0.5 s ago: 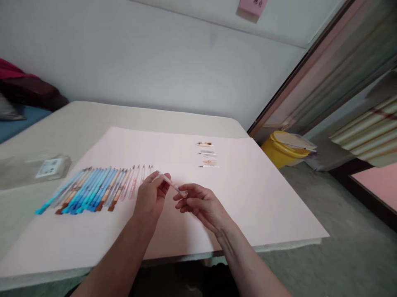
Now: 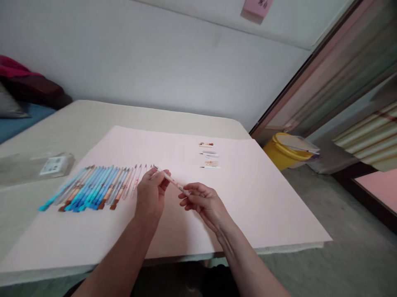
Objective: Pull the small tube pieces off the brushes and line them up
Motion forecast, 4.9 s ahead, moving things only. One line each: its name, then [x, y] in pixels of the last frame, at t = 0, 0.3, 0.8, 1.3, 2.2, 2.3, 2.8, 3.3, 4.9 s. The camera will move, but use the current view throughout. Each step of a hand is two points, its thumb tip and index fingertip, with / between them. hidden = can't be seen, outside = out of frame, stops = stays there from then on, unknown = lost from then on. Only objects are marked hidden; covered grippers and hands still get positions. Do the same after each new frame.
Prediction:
pink patterned pen: [173, 181] [174, 179] [174, 177] [172, 178] [173, 180] [173, 181] [175, 185] [173, 191] [165, 184]
left hand: [164, 171]/[160, 170] [167, 170]/[160, 162] [171, 170]/[167, 166] [167, 169]/[164, 168] [167, 170]/[167, 171] [167, 171]/[169, 171] [174, 177]/[176, 176] [172, 180]/[173, 179] [153, 179]/[148, 180]
right hand: [189, 195]/[186, 189] [189, 192]/[188, 188] [187, 197]/[187, 190] [190, 194]/[188, 189] [188, 197]/[187, 188] [187, 199]/[186, 189] [181, 204]/[181, 204] [182, 195]/[181, 197] [170, 198]/[168, 192]

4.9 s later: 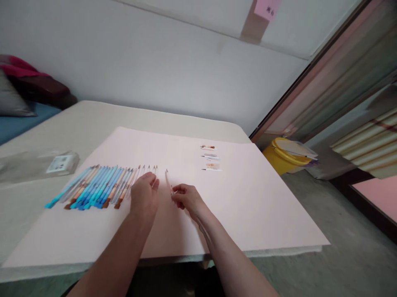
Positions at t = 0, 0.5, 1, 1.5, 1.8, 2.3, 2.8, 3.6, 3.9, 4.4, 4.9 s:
pink patterned pen: [169, 185] [161, 182] stops
thin white pen refill: [212, 170] [212, 170] [212, 170] [212, 170] [212, 170] [213, 169] [210, 174] [208, 178] [188, 185] stops
left hand: [158, 179]/[153, 180] [134, 170]/[130, 169] [133, 171]/[130, 169] [152, 174]/[152, 172] [170, 181]/[171, 178] [186, 195]/[187, 191] [192, 195]/[192, 191] [197, 194]/[197, 190] [189, 187]/[190, 182] [185, 185]/[185, 183] [187, 181]/[187, 183]
right hand: [173, 198]/[172, 192] [163, 191]/[161, 189] [169, 186]/[168, 184] [207, 181]/[204, 177] [218, 179]/[220, 170] [217, 176]/[219, 167] [213, 177]/[217, 168] [214, 182]/[211, 181] [195, 190]/[193, 190] [219, 175]/[214, 174] [217, 167]/[217, 166]

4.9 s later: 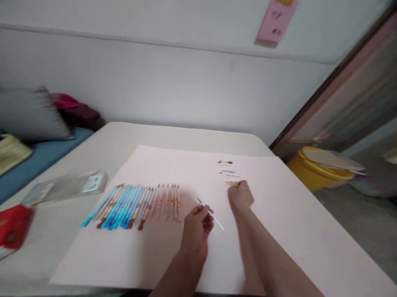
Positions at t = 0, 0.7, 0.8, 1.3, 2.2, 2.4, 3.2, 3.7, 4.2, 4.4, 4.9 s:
thin white pen refill: [211, 214] [213, 224] [212, 224] [213, 225] [222, 234] [222, 235] [217, 230] [214, 230] stops
left hand: [208, 207]/[208, 209] [214, 214]/[211, 217] [212, 214]/[210, 216] [214, 218]/[212, 218] [227, 222]/[228, 225] [227, 222]/[228, 225] [224, 219]/[223, 222] [220, 215]/[221, 219] [219, 213]/[221, 221] [214, 209]/[213, 209] [215, 209]/[216, 202]
right hand: [237, 186]/[236, 185] [230, 204]/[228, 204] [232, 204]/[228, 205] [229, 207]/[226, 206] [225, 202]/[225, 201] [224, 202]/[224, 202] [221, 205]/[221, 202] [217, 209]/[219, 202] [219, 207]/[220, 200] [218, 207]/[220, 200] [218, 208]/[219, 204]

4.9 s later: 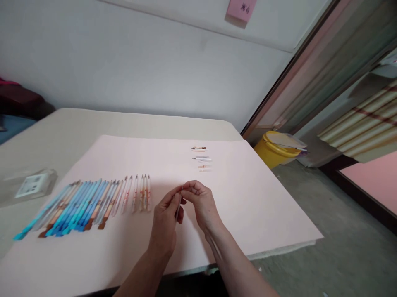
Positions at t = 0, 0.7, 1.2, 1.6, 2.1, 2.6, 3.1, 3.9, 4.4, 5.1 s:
thin white pen refill: [177, 212] [176, 209] [170, 204] [168, 203] [177, 205] [184, 207] [183, 208] [172, 222] [169, 219] [155, 206]
pale front pen barrel: [205, 171] [205, 171] [200, 175] [196, 179] [189, 185] [192, 187] [189, 191] [175, 203] [172, 200] [151, 191]
peach patterned rear pen barrel: [204, 167] [204, 167] [204, 167] [204, 167] [204, 167] [204, 167] [204, 167] [204, 167] [204, 167] [197, 174]
left hand: [180, 194]/[183, 187] [179, 192]/[182, 188] [172, 191]/[174, 187] [171, 192]/[173, 188] [181, 199]/[183, 194] [186, 200]/[187, 195] [185, 200]/[185, 197] [175, 194]/[179, 201] [176, 192]/[177, 194] [154, 186]/[158, 184]
right hand: [183, 193]/[185, 188] [182, 193]/[181, 190] [207, 179]/[205, 169] [207, 176]/[205, 177] [196, 178]/[197, 180] [197, 178]/[198, 181] [192, 182]/[193, 186] [175, 195]/[178, 197] [180, 188]/[180, 189] [198, 175]/[198, 178]

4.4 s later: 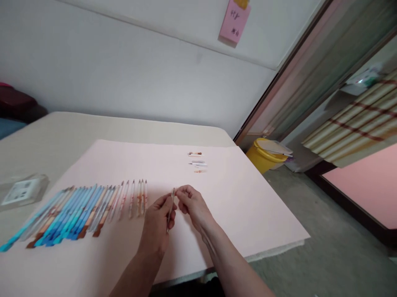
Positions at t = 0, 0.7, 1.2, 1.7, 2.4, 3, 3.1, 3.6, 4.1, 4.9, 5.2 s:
thin white pen refill: [169, 223] [155, 209] [148, 210] hidden hidden hidden hidden hidden hidden hidden hidden
pale front pen barrel: [172, 203] [153, 194] [140, 196] [152, 197] [157, 195] [162, 197] stops
peach patterned rear pen barrel: [200, 172] [194, 178] [158, 226] [163, 216] [168, 210] [172, 210] stops
left hand: [175, 196]/[176, 197] [154, 190]/[157, 188] [142, 188]/[143, 187] [153, 190]/[153, 191] [160, 192]/[161, 194] [164, 194]/[165, 196] [165, 194]/[166, 196] [169, 195]/[169, 195] [168, 194]/[166, 194] [168, 194]/[163, 186] [168, 195]/[163, 185]
right hand: [179, 192]/[179, 193] [195, 179]/[195, 183] [160, 226]/[160, 230] [165, 217]/[164, 222] [172, 213]/[169, 217] [175, 209]/[177, 213] [171, 213]/[178, 214] [175, 209]/[177, 218] stops

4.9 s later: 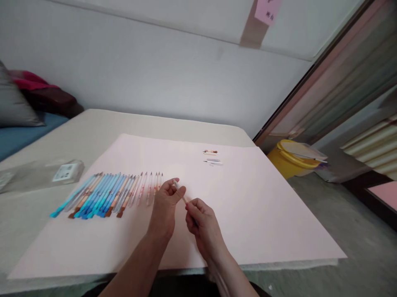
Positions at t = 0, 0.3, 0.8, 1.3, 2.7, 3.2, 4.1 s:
pale front pen barrel: [177, 186] [179, 186] [182, 186] [184, 185] [175, 187] [170, 185] [169, 184]
peach patterned rear pen barrel: [185, 200] [187, 200] [189, 200] [191, 200] [190, 205] [181, 207] [173, 199]
left hand: [185, 186]/[180, 178] [185, 187]/[180, 178] [185, 187]/[180, 179] [186, 187]/[181, 179] [175, 183]/[172, 181] [174, 183]/[167, 176] [142, 175]/[137, 174]
right hand: [190, 202]/[192, 211] [190, 202]/[193, 210] [192, 200]/[194, 209] [193, 200]/[194, 210] [201, 202]/[188, 195] [187, 222]/[185, 204] [174, 198]/[174, 196]

